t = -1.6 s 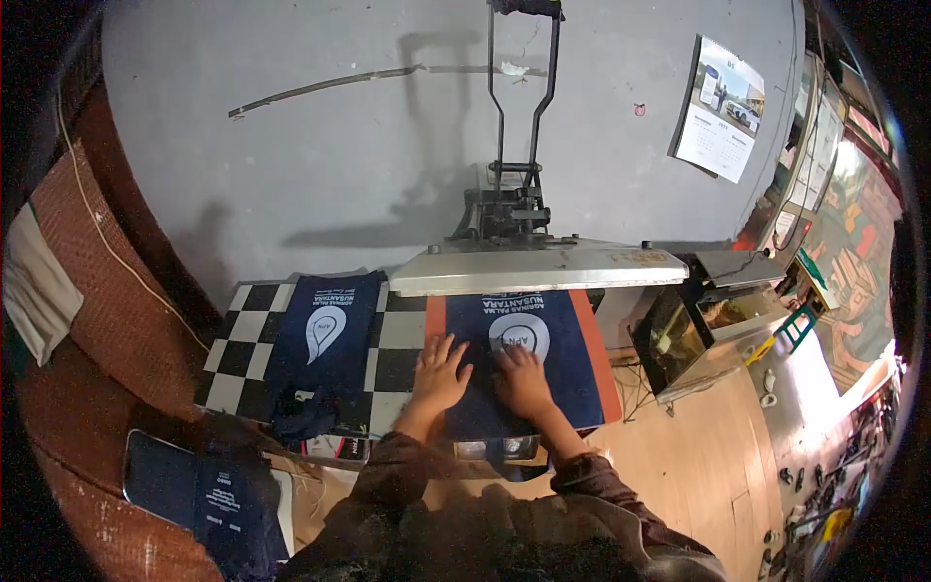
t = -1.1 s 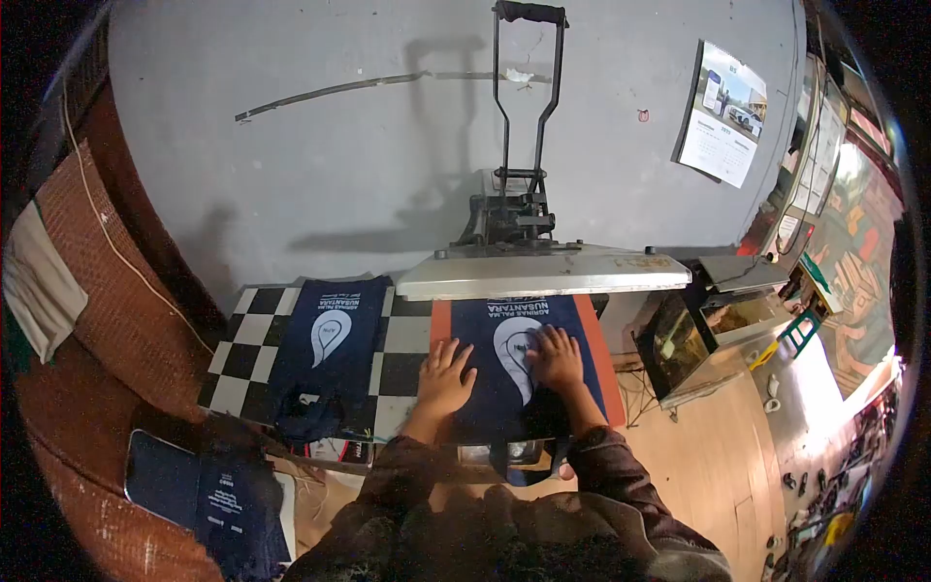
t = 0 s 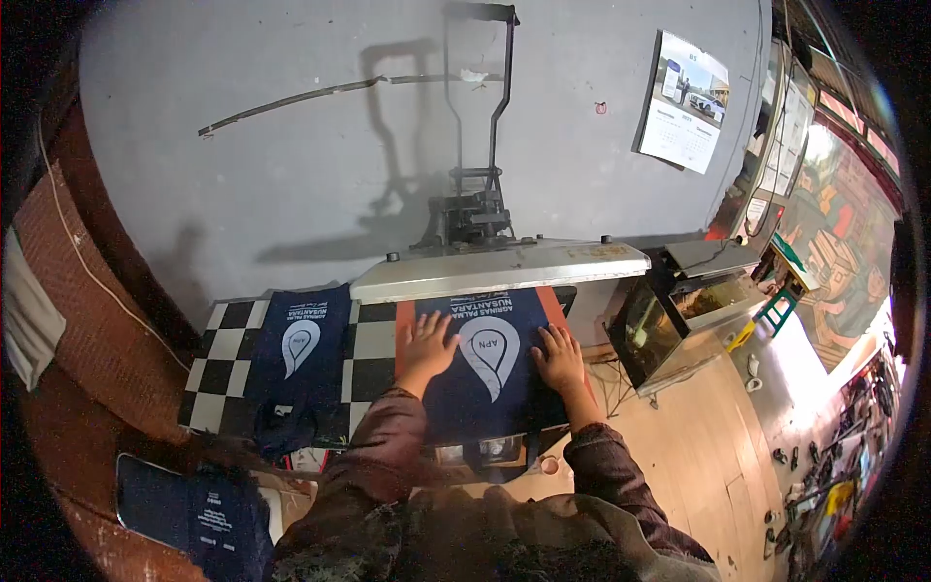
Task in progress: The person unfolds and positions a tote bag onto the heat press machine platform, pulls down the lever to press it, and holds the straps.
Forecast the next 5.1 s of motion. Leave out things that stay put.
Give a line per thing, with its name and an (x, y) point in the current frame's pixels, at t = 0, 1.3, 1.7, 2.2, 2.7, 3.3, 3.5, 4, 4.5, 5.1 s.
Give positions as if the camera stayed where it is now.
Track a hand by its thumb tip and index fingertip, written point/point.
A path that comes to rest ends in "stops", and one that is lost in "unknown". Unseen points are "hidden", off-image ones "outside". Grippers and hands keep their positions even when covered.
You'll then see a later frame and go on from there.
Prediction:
left hand: (458, 337)/(448, 316) (475, 410)/(455, 381) (475, 411)/(456, 381) (474, 410)/(458, 380) (496, 410)/(484, 382) (465, 424)/(454, 394) (450, 424)/(438, 396) (485, 417)/(474, 389) (444, 400)/(431, 379) (478, 390)/(465, 361)
right hand: (534, 349)/(543, 329) (534, 350)/(544, 328) (535, 353)/(545, 330) (527, 406)/(537, 379) (545, 403)/(554, 378) (545, 405)/(555, 379) (546, 406)/(555, 380) (491, 417)/(493, 390) (543, 397)/(560, 370) (520, 381)/(533, 354)

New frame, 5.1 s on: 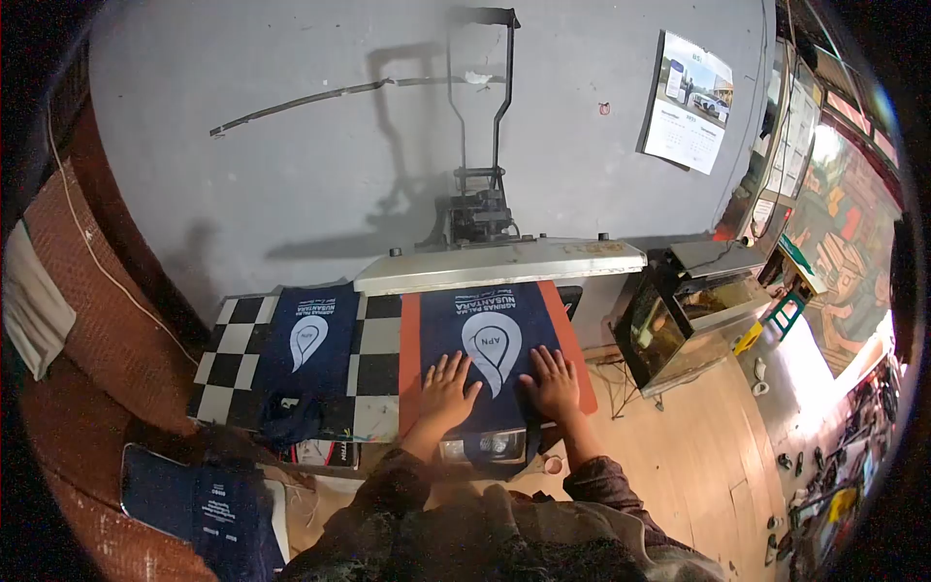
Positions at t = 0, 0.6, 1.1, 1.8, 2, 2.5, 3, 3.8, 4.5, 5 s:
left hand: (479, 384)/(468, 356) (487, 339)/(477, 316) (446, 334)/(428, 314) (459, 362)/(438, 337) (482, 384)/(461, 354) (450, 390)/(430, 364) (489, 400)/(470, 368) (462, 412)/(439, 381) (476, 411)/(453, 377) (450, 441)/(453, 420)
right hand: (521, 377)/(535, 350) (497, 337)/(503, 311) (527, 328)/(539, 307) (534, 356)/(553, 333) (512, 375)/(530, 348) (538, 385)/(558, 357) (502, 399)/(519, 365) (539, 403)/(556, 372) (532, 398)/(546, 367) (557, 425)/(554, 400)

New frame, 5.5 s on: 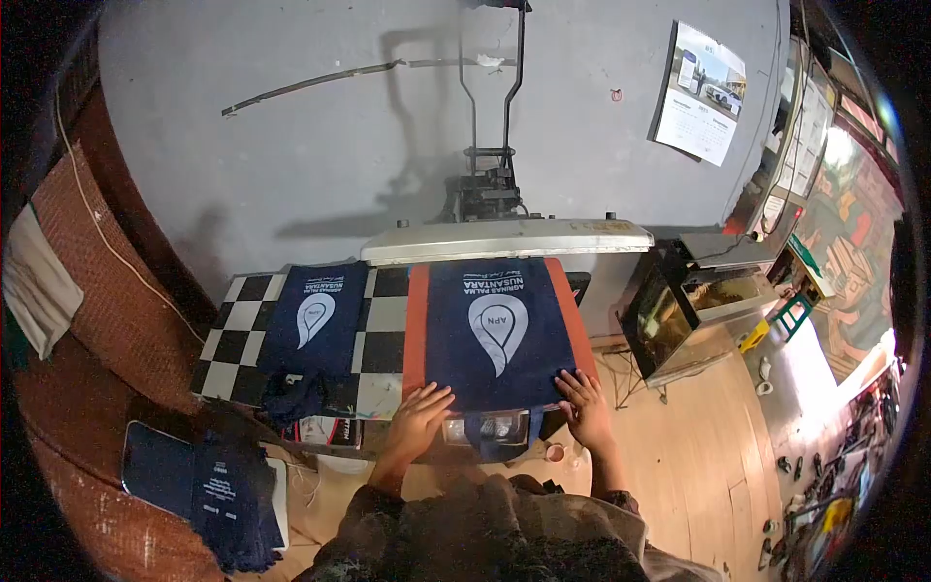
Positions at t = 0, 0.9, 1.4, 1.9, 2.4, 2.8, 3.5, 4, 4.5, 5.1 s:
black heat press lever: (492, 64) (492, 64) (492, 64) (492, 64) (492, 64) (492, 64) (492, 64) (494, 40) (499, 54) (513, 132)
silver heat press upper plate: (505, 240) (505, 240) (505, 240) (505, 240) (505, 240) (505, 240) (505, 240) (517, 232) (524, 253) (530, 311)
left hand: (449, 413)/(453, 396) (482, 419)/(479, 389) (449, 429)/(439, 402) (466, 418)/(453, 401) (560, 398)/(556, 366) (580, 236)/(592, 172) (493, 39)/(499, 1) (486, 15)/outside (487, 13)/(497, 0) (507, 92)/(516, 61)
right hand: (563, 403)/(559, 380) (523, 418)/(521, 390) (574, 414)/(575, 390) (576, 411)/(581, 389) (585, 394)/(590, 358) (603, 226)/(612, 170) (519, 34)/(514, 1) (505, 12)/outside (510, 18)/(511, 0) (527, 93)/(532, 60)

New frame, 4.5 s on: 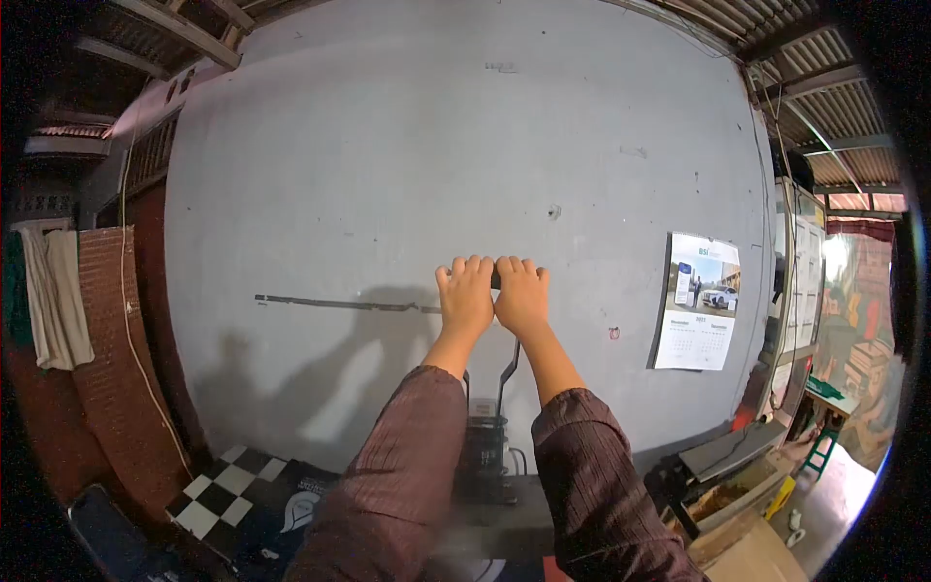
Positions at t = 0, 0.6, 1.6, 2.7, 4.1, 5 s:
black heat press lever: (493, 320) (490, 409) (479, 547) (477, 572) (476, 580) (476, 580)
silver heat press upper plate: (492, 517) (486, 562) outside outside (471, 570) (471, 570)
left hand: (478, 287)/(488, 273) (476, 393)/(484, 366) outside/(471, 562) outside outside outside
right hand: (500, 289)/(501, 271) (495, 392)/(501, 361) outside/(488, 565) outside outside outside

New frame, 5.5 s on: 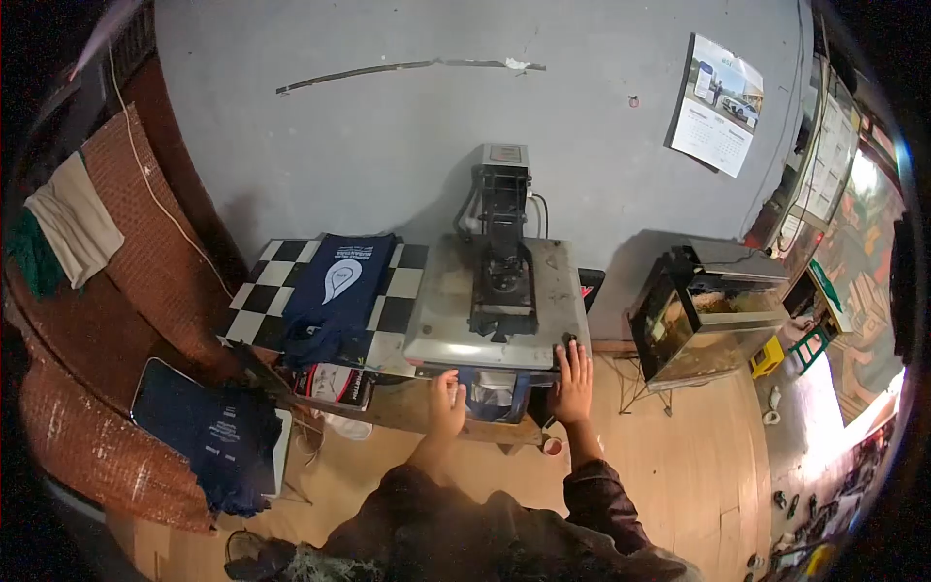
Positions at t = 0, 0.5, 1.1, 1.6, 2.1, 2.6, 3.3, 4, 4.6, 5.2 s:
left hand: (463, 386)/(456, 373) (464, 387)/(459, 378) (457, 408)/(456, 404) (440, 392)/(443, 384) (441, 394)/(452, 383) (435, 422)/(465, 402) (451, 419)/(454, 408) (483, 432)/(478, 417) (511, 436)/(506, 425) (510, 439)/(506, 428)
right hand: (562, 379)/(561, 346) (532, 392)/(531, 377) (467, 367)/(456, 372) (461, 375)/(453, 376) (448, 402)/(444, 405) (450, 429)/(452, 413) (489, 428)/(487, 416) (516, 416)/(517, 407) (523, 423)/(523, 405) (523, 379)/(521, 377)

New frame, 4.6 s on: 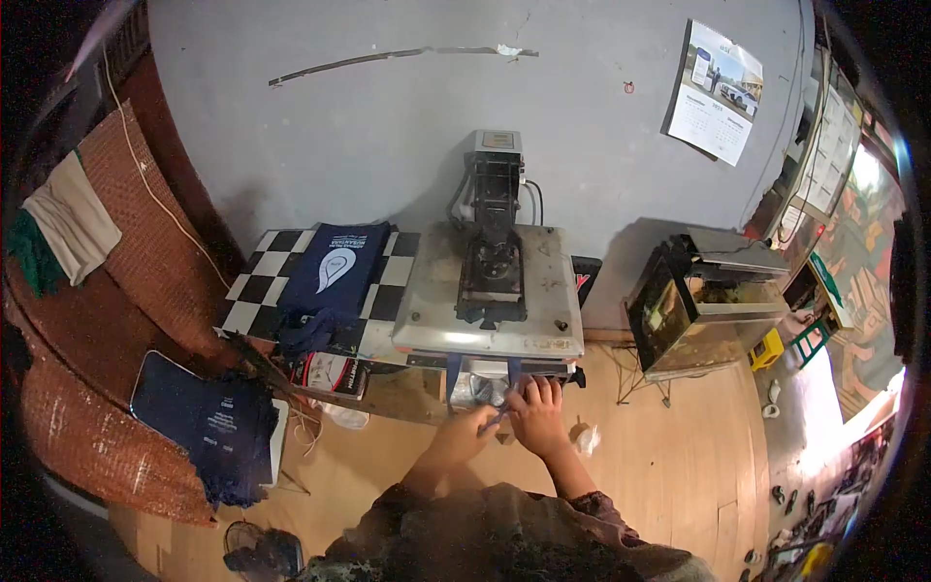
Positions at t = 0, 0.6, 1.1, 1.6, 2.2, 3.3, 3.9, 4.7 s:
left hand: (498, 426)/(494, 414) (498, 429)/(495, 418) (514, 377)/(506, 366) (520, 382)/(513, 375) (494, 396)/(492, 385) (480, 399)/(476, 389) (462, 396)/(460, 386) (463, 390)/(455, 378)
right hand: (512, 412)/(512, 394) (514, 368)/(511, 365) (515, 386)/(510, 388) (511, 397)/(509, 394) (504, 395)/(503, 377) (495, 398)/(495, 389) (507, 401)/(507, 389) (481, 431)/(476, 419)

